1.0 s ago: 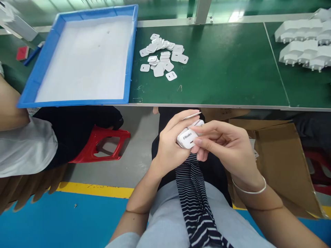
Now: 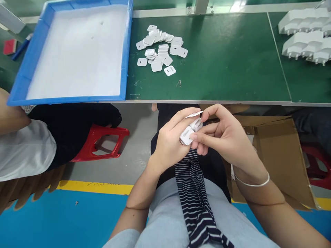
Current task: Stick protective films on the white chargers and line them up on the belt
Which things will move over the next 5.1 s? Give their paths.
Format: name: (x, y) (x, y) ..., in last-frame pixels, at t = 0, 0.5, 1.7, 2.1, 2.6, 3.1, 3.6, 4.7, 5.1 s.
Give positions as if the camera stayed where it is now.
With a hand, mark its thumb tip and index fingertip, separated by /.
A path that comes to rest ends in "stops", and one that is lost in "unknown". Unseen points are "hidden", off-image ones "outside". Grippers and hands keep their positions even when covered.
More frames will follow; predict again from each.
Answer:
left hand: (198, 131)/(205, 118) (198, 131)/(205, 119) (194, 128)/(202, 118) (196, 129)/(203, 119) (200, 133)/(207, 119) (205, 135)/(208, 120) (206, 138)/(210, 120) unknown
right hand: (188, 137)/(205, 123) (187, 136)/(206, 123) (186, 130)/(207, 124) (184, 132)/(206, 124) (185, 140)/(204, 124) (183, 148)/(196, 131) (188, 149)/(201, 136) (275, 85)/(287, 79) outside

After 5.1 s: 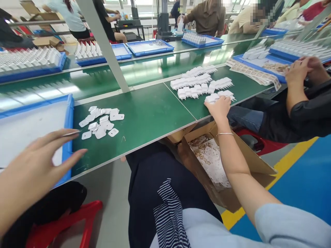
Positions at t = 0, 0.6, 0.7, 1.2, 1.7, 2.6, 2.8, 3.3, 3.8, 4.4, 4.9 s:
pair of white chargers: (213, 99) (151, 151) (145, 160) (137, 180) (120, 197) (137, 190) (138, 191) (140, 192) (141, 191) (143, 190) (143, 188)
white protective film: hidden hidden hidden hidden (140, 166) (154, 172) (153, 176) (154, 180) (154, 180) (156, 180) (156, 178)
right hand: (212, 93)/(217, 91) (153, 159)/(165, 136) (149, 169)/(160, 145) (148, 185)/(156, 163) (150, 171)/(151, 164) (157, 168)/(151, 167) (152, 173)/(149, 169) (153, 176)/(151, 176) (154, 177)/(151, 179) (155, 177)/(155, 178) (156, 176)/(156, 176)

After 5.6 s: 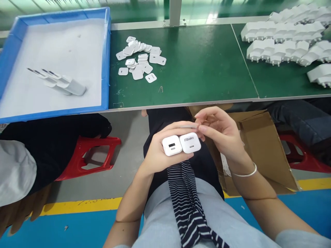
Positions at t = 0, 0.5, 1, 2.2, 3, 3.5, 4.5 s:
pair of white chargers: (182, 144) (178, 137) (175, 135) (181, 136) (182, 136) (182, 137) (179, 135)
white protective film: (190, 143) (186, 135) (182, 131) (188, 127) (188, 129) (186, 130) (183, 130)
white protective film: (188, 126) (185, 122) (193, 121) (180, 140) (179, 140) (180, 141) (177, 140)
left hand: (197, 157)/(201, 135) (193, 153)/(191, 129) (191, 146)/(186, 126) (193, 139)/(193, 120) (189, 137)/(193, 122) (189, 137)/(194, 124) (182, 134)/(188, 122)
right hand: (197, 129)/(196, 119) (191, 125)/(188, 124) (195, 121)/(197, 118) (186, 144)/(182, 135) (181, 141)/(185, 132) (178, 144)/(193, 134) (173, 143)/(187, 123)

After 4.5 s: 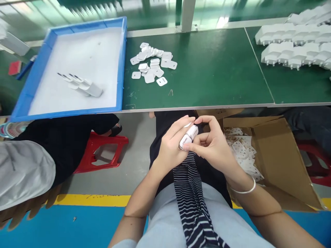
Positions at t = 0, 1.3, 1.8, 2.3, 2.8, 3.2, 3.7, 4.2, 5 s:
pair of white chargers: (188, 137) hidden (82, 69) stops
pair of white chargers: hidden outside (312, 74) (219, 132) (186, 132) (176, 135) (177, 151) (181, 157) (180, 142)
white protective film: hidden hidden hidden hidden hidden hidden (188, 137) (190, 135) (201, 135)
right hand: (182, 144)/(196, 125) outside (308, 66)/(314, 62) (251, 151)/(196, 124) (183, 141)/(197, 119) (183, 156)/(186, 129) (195, 134)/(186, 137) (193, 136)/(191, 124) (205, 137)/(203, 127)

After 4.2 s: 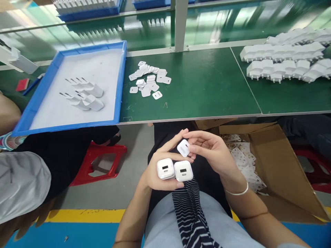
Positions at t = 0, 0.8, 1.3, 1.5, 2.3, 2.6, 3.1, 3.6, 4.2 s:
pair of white chargers: (175, 169) (175, 155) (177, 159) (178, 160) (179, 160) (176, 158) (168, 156) (159, 156) (166, 152)
white protective film: (184, 147) (194, 148) (186, 152) (186, 153) (187, 153) (184, 152) (176, 154) (166, 152) (173, 147)
white protective film: (157, 94) (157, 94) (157, 94) (157, 94) (157, 94) (157, 94) (157, 94) (162, 103) (183, 138)
left hand: (187, 194)/(194, 161) (187, 158)/(183, 139) (187, 160)/(185, 143) (186, 161)/(184, 144) (187, 161)/(187, 145) (191, 162)/(185, 144) (181, 168)/(177, 147) (172, 165)/(167, 146) (182, 160)/(173, 140)
right hand: (187, 148)/(184, 137) (197, 150)/(194, 140) (190, 153)/(186, 144) (189, 154)/(185, 146) (188, 153)/(192, 147) (183, 155)/(189, 142) (172, 104)/(172, 98) (167, 104)/(160, 103) (187, 139)/(182, 134)

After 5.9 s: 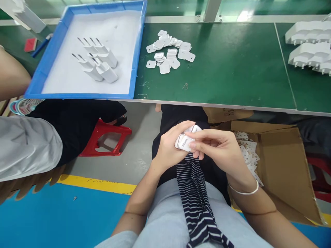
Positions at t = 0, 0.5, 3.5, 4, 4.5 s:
pair of white chargers: (187, 138) (188, 139) (124, 10) hidden hidden
left hand: (195, 142)/(195, 126) (194, 142)/(196, 126) (220, 72)/(222, 71) (239, 77)/(237, 80) (237, 78)/(237, 79)

